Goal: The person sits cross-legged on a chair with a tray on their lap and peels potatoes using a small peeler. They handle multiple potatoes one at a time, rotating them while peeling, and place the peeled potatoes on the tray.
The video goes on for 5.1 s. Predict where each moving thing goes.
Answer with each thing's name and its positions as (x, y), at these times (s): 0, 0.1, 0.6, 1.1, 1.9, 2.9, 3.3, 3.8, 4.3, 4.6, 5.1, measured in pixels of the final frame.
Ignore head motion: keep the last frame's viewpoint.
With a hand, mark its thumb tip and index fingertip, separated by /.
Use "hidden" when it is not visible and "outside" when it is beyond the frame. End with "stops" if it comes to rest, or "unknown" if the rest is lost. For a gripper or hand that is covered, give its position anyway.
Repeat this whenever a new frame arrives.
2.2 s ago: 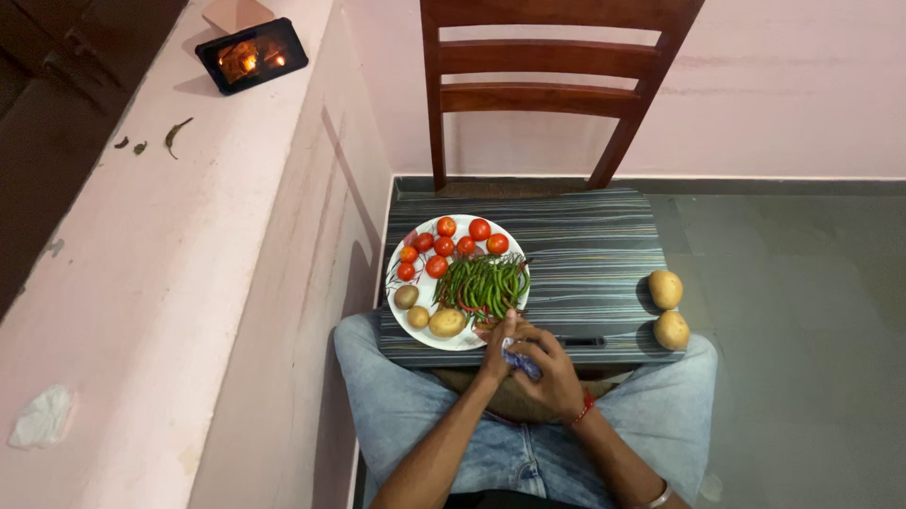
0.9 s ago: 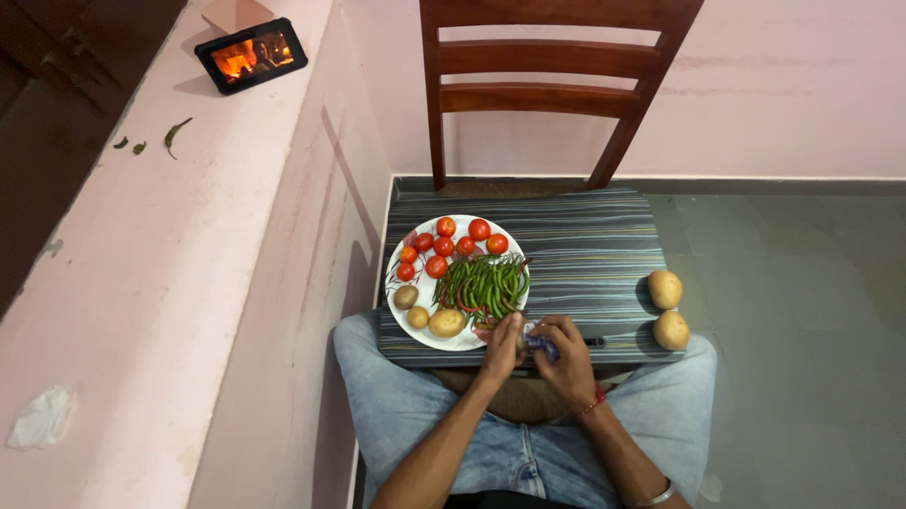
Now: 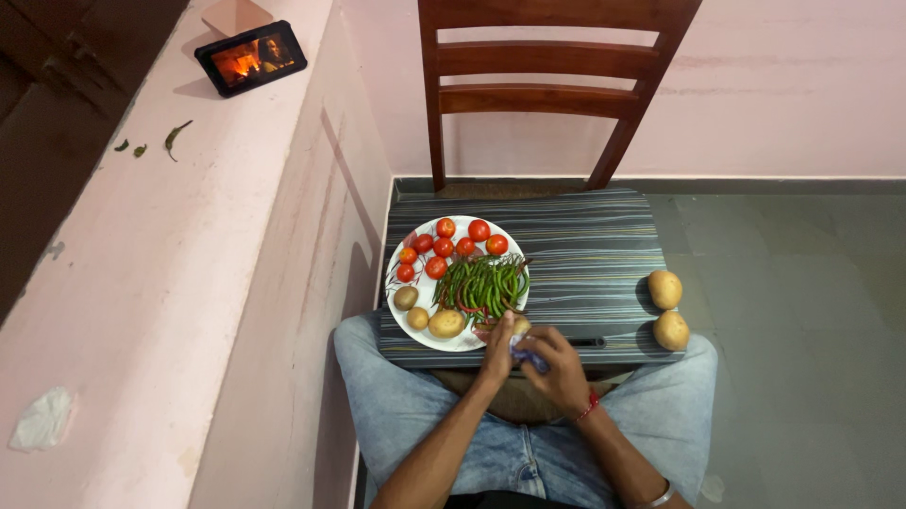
small brown potato: (520, 328) (519, 328) (527, 343) (528, 341) (529, 343) (526, 334) (530, 343) (526, 342) (525, 334) (529, 339) (527, 330)
blue and white checked cloth: (529, 355) (525, 359) (543, 342) (552, 338) (545, 340) (531, 355) (547, 340) (544, 341) (532, 352) (551, 337) (535, 350)
left hand: (505, 314)/(524, 324) (502, 315)/(524, 325) (524, 323)/(533, 331) (518, 324)/(533, 330) (523, 323)/(532, 336) (520, 321)/(531, 332) (525, 324)/(533, 339) (521, 321)/(531, 337) stops
right hand: (524, 362)/(521, 346) (521, 366)/(516, 349) (538, 348)/(537, 329) (546, 342)/(546, 323) (541, 345)/(540, 326) (524, 361)/(524, 343) (542, 346)/(542, 327) (537, 346)/(538, 327) (526, 360)/(524, 341) (544, 341)/(544, 323) (528, 354)/(529, 335)

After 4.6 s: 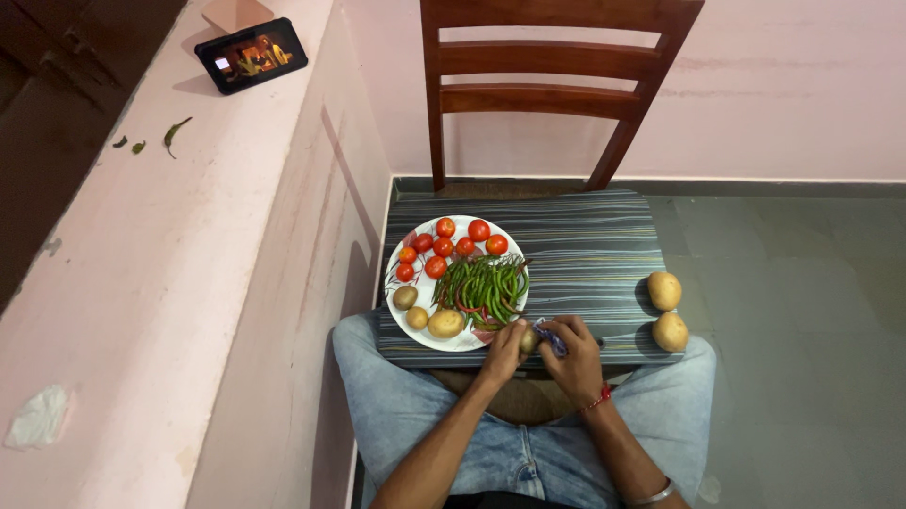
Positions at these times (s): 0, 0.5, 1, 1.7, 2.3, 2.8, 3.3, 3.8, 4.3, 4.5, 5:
blue and white checked cloth: (551, 338) (535, 350) (529, 354) (544, 340) (550, 337) (532, 350) (540, 342) (548, 337) (544, 340) (552, 336) (540, 342)
right hand: (543, 341)/(544, 323) (528, 355)/(529, 336) (523, 362)/(521, 344) (540, 347)/(540, 328) (545, 340)/(546, 322) (526, 355)/(527, 336) (533, 349)/(535, 326) (540, 338)/(543, 322) (536, 346)/(538, 327) (546, 337)/(548, 320) (534, 349)/(534, 330)

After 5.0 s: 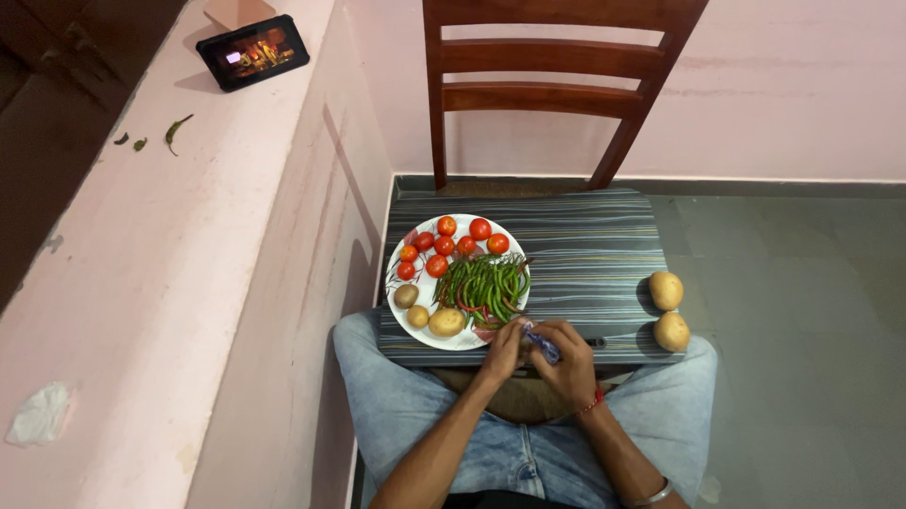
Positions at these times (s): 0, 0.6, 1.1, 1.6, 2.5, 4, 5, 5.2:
left hand: (520, 322)/(534, 331) (512, 321)/(529, 327) (517, 320)/(530, 329) (514, 316)/(529, 325) (515, 318)/(529, 328) (500, 313)/(522, 317) (518, 318)/(530, 327) (517, 318)/(530, 324)

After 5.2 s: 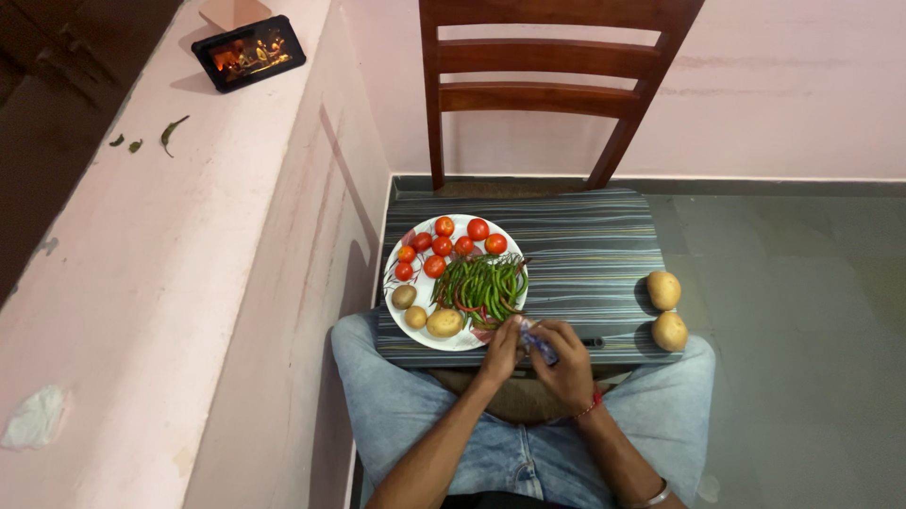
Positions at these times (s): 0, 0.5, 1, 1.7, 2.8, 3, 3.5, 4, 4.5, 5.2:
blue and white checked cloth: (538, 342) (534, 348) (544, 340) (543, 341) (556, 332) stops
right hand: (531, 346)/(533, 329) (528, 352)/(527, 334) (536, 347)/(539, 329) (535, 346)/(536, 329) (549, 332)/(553, 317) (544, 343)/(543, 323) (550, 338)/(551, 321) (551, 336)/(550, 318) (540, 346)/(540, 325) (546, 340)/(547, 321)

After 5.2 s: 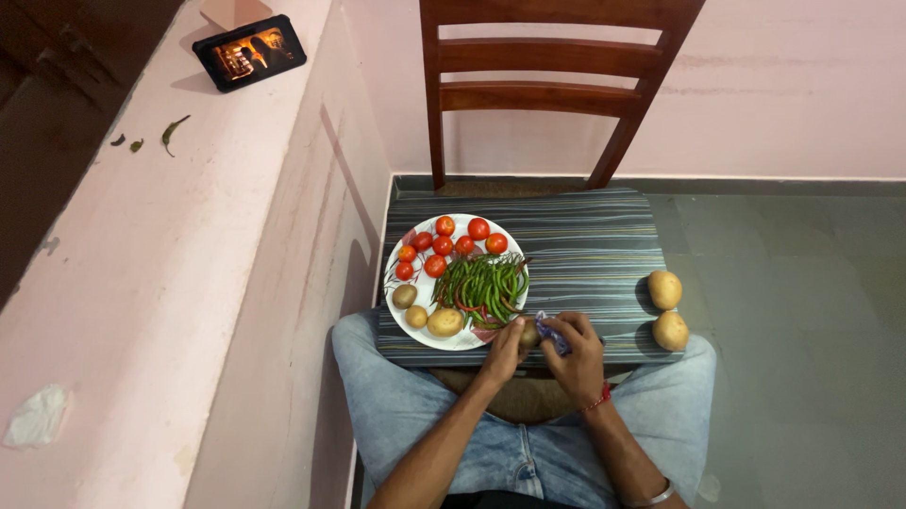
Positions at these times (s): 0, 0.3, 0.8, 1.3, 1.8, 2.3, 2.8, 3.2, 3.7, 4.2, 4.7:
blue and white checked cloth: (552, 334) (542, 338) (555, 335) (557, 333) (542, 340) (548, 336) (554, 336) (530, 352) (545, 338) (546, 338) (555, 334)
right hand: (546, 339)/(547, 320) (540, 348)/(539, 325) (549, 339)/(549, 322) (550, 337)/(552, 320) (540, 348)/(539, 328) (543, 343)/(544, 325) (549, 339)/(547, 322) (526, 362)/(523, 341) (542, 346)/(540, 327) (544, 344)/(542, 324) (554, 329)/(555, 318)

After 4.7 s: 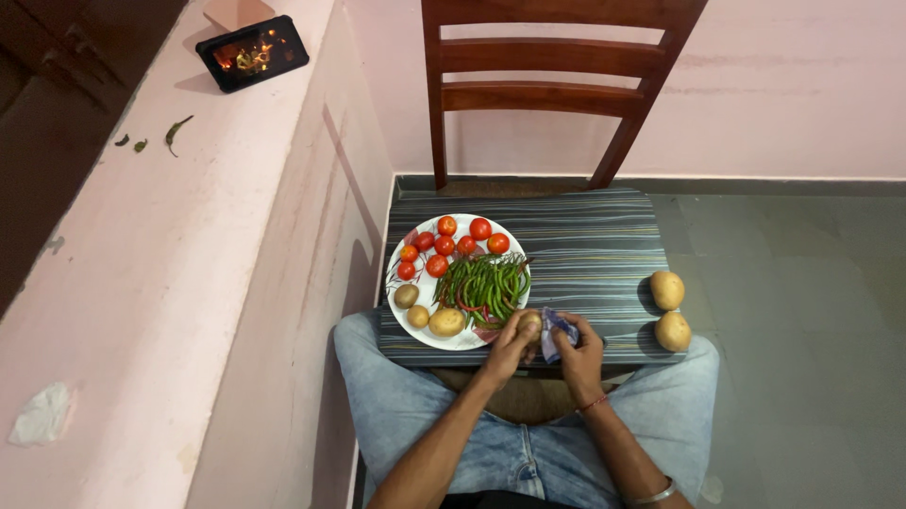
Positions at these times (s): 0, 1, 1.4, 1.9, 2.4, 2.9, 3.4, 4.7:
left hand: (533, 325)/(538, 315) (523, 321)/(530, 341) (524, 322)/(533, 334) (521, 319)/(534, 334) (527, 323)/(534, 332) (532, 331)/(532, 324) (521, 318)/(532, 334) (520, 315)/(527, 336)
right hand: (556, 329)/(557, 318) (549, 340)/(552, 324) (540, 348)/(542, 330) (538, 349)/(538, 329) (550, 332)/(558, 321) (546, 330)/(556, 333) (553, 328)/(552, 317) (544, 342)/(541, 321)

